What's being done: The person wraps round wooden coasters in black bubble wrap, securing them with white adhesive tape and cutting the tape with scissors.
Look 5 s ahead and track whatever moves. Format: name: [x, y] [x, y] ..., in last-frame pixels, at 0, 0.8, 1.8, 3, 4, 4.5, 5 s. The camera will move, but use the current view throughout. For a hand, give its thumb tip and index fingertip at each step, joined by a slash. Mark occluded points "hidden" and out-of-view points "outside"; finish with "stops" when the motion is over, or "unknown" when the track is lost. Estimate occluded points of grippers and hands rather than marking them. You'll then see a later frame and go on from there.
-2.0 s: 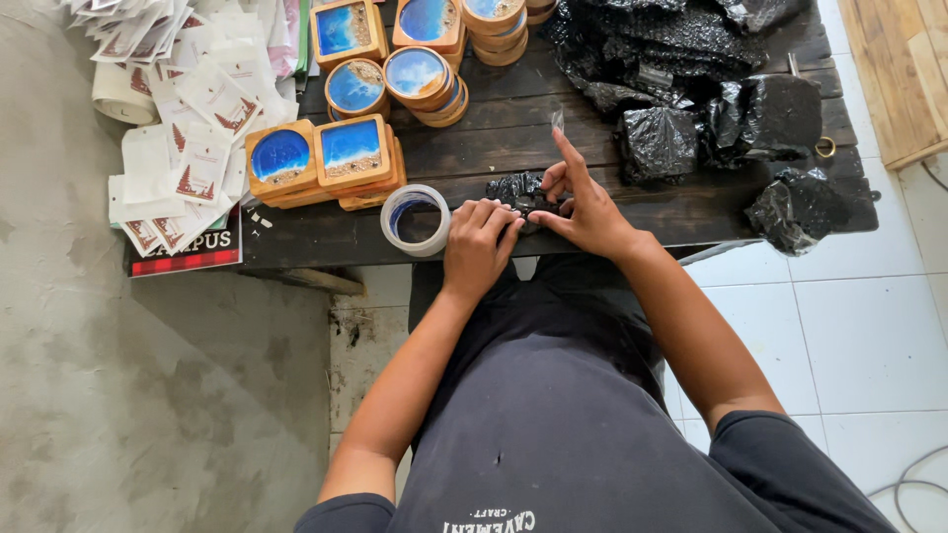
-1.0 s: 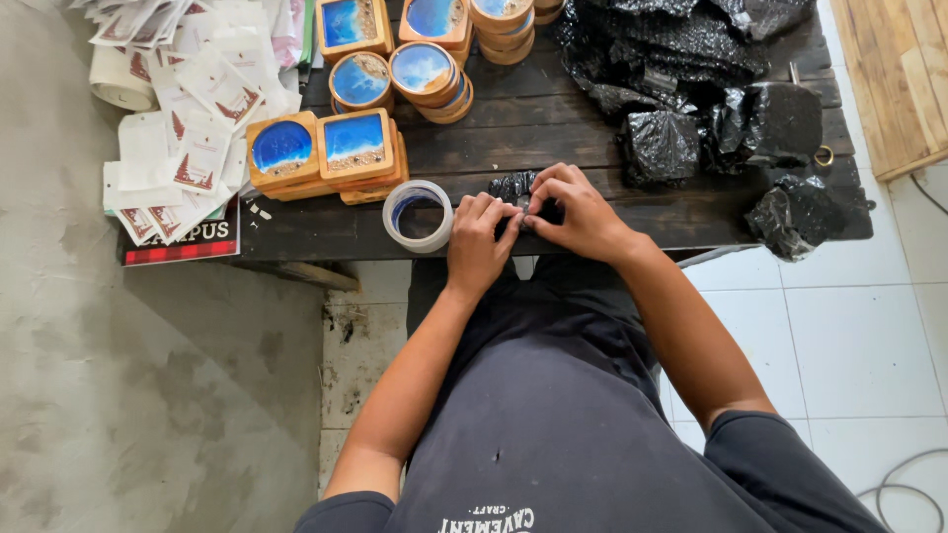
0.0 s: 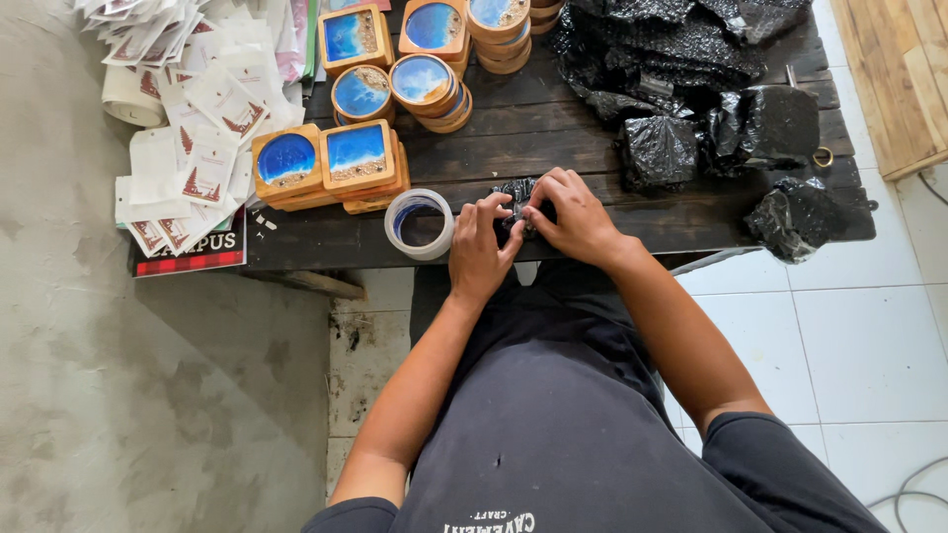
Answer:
small black bubble-wrapped coaster bundle: [520, 206] [519, 204] [532, 220] [569, 259] [680, 139] [632, 159] [632, 159]
left hand: [520, 224]/[508, 198] [519, 223]/[522, 216] [522, 271]/[523, 201] [556, 236]/[548, 256] [473, 246]/[472, 225] [445, 246]/[430, 241] [441, 249]/[425, 244]
right hand: [529, 213]/[537, 208] [523, 202]/[534, 182] [567, 205]/[545, 192] [585, 263]/[592, 226] [657, 165]/[703, 97] [616, 110]/[625, 71] outside

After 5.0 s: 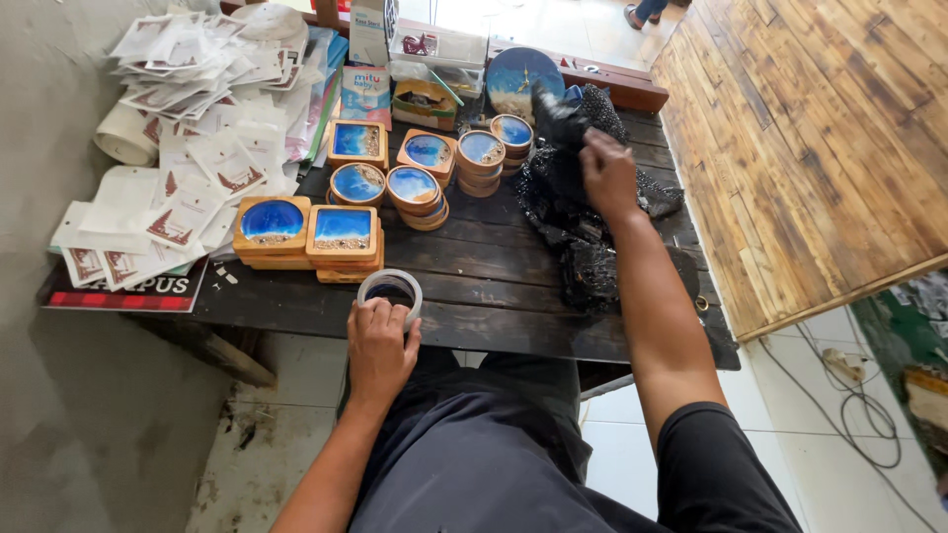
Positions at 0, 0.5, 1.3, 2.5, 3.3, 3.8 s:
black bubble wrap sheet: [564, 145] [645, 108] [547, 317] [523, 313] [516, 305] [511, 306]
left hand: [418, 324]/[405, 317] [419, 328]/[407, 316] [462, 335]/[482, 308] [476, 333]/[461, 299] [506, 324]/[492, 278] [484, 307]/[473, 269]
right hand: [582, 154]/[583, 136] [687, 157]/[686, 138] [495, 370]/[495, 329] [496, 335]/[496, 291] [501, 340]/[515, 285] [511, 335]/[531, 283]

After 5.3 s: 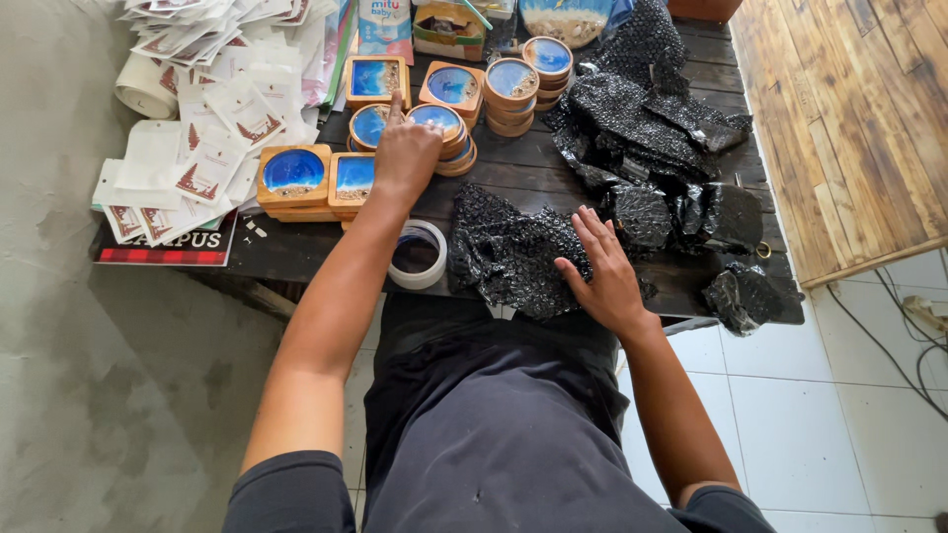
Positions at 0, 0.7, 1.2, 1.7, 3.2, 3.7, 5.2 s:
black bubble wrap sheet: [533, 255] [534, 263] [534, 263] [561, 259] [504, 247] [508, 238] [502, 244]
round wooden coaster with blue resin: [434, 123] [555, 234] [532, 262] [531, 258] hidden hidden hidden
left hand: [423, 133]/[433, 140] [540, 237]/[545, 223] [534, 274]/[529, 233] [532, 277]/[526, 240] [505, 274]/[497, 207] [505, 288]/[505, 255] [471, 281]/[458, 310]
right hand: [559, 261]/[573, 217] [532, 272]/[568, 201] [532, 291]/[548, 225] [633, 297]/[626, 324] [510, 293]/[508, 272] [506, 301]/[501, 266] [504, 281]/[495, 266]

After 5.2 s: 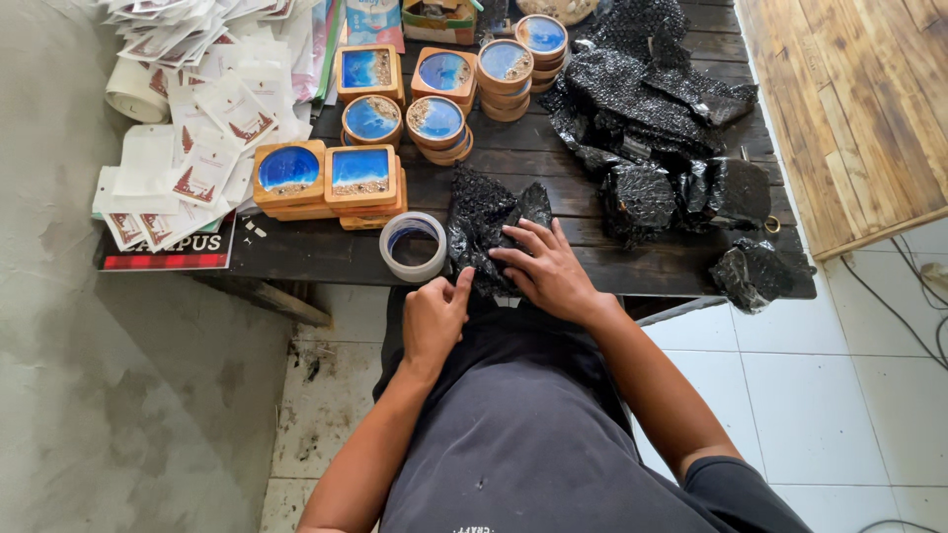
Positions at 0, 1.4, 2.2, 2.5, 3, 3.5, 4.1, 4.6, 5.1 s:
black bubble wrap sheet: [496, 234] [514, 237] [512, 234] [509, 227] [508, 231] [504, 236] [503, 238] [504, 237] [528, 229]
left hand: [471, 272]/[460, 302] [504, 243]/[499, 238] [518, 270]/[506, 233] [506, 273]/[504, 226] [500, 312]/[514, 268] [487, 282]/[468, 301] [474, 276]/[473, 299] [475, 275]/[461, 267] [491, 261]/[493, 248]
right hand: [506, 270]/[495, 255] [549, 263]/[544, 246] [555, 246]/[541, 226] [523, 264]/[518, 247] [528, 266]/[523, 255] [526, 269]/[517, 259] [525, 269]/[520, 256] [529, 266]/[519, 255] [529, 270]/[533, 265]

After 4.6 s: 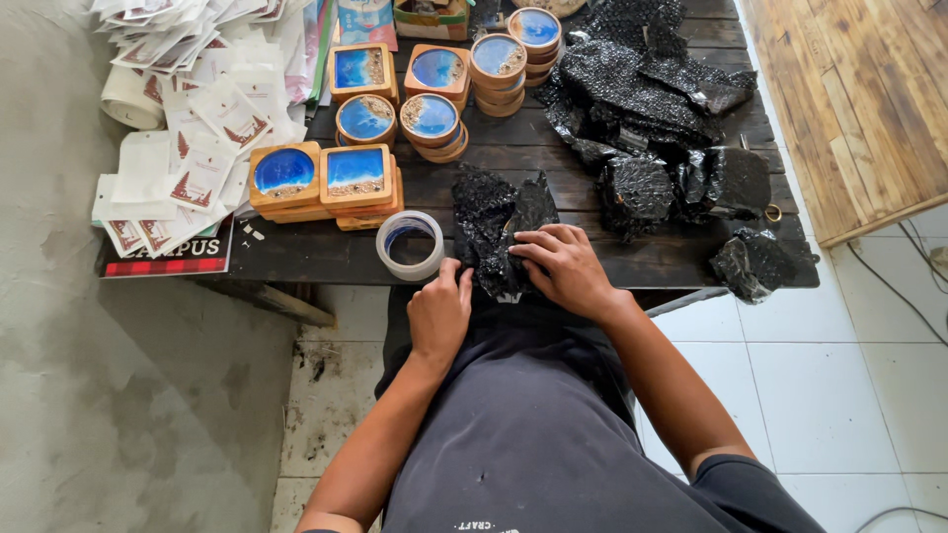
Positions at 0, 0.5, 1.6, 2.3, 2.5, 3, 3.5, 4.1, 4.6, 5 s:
black bubble wrap sheet: [499, 234] [522, 225] [553, 231] [554, 231] [540, 223] [528, 225] [535, 239] [533, 238] [530, 265] [535, 267]
left hand: [471, 273]/[457, 265] [485, 259]/[487, 246] [526, 246]/[526, 233] [526, 227]/[515, 220] [510, 224]/[503, 215] [506, 231]/[504, 219] [513, 246]/[514, 221] [509, 243]/[511, 222] [511, 256]/[516, 239] [512, 260]/[516, 240]
right hand: [524, 263]/[515, 252] [525, 266]/[529, 262] [583, 248]/[582, 224] [572, 261]/[571, 224] [579, 261]/[585, 220] [560, 271]/[564, 235] [546, 251]/[553, 210] [562, 232]/[576, 193] [540, 241]/[550, 226] [564, 223]/[572, 207]

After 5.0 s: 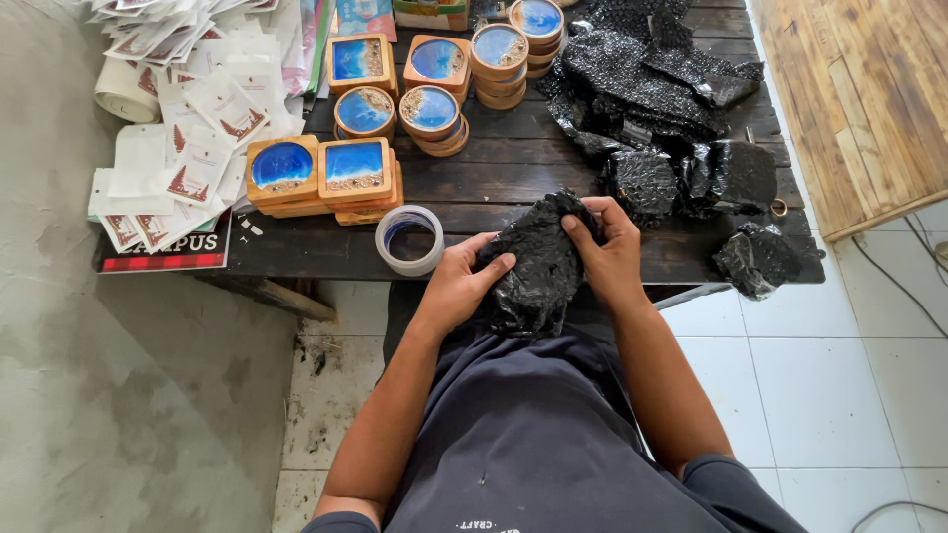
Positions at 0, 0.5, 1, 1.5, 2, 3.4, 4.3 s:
black bubble wrap sheet: [538, 264] [567, 221] [552, 247] [561, 251] [544, 253] [536, 260] [535, 272]
left hand: [514, 256]/[519, 236] [489, 259]/[473, 265] [497, 247]/[502, 245] [510, 249]/[506, 237] [518, 259]/[512, 256] [512, 273]/[481, 213] [517, 274]/[514, 265]
right hand: [567, 218]/[576, 202] [574, 215]/[587, 219] [574, 238]/[586, 222] [568, 251]/[581, 230] [561, 250]/[566, 265] [538, 301]/[534, 286] [532, 269]/[547, 256]

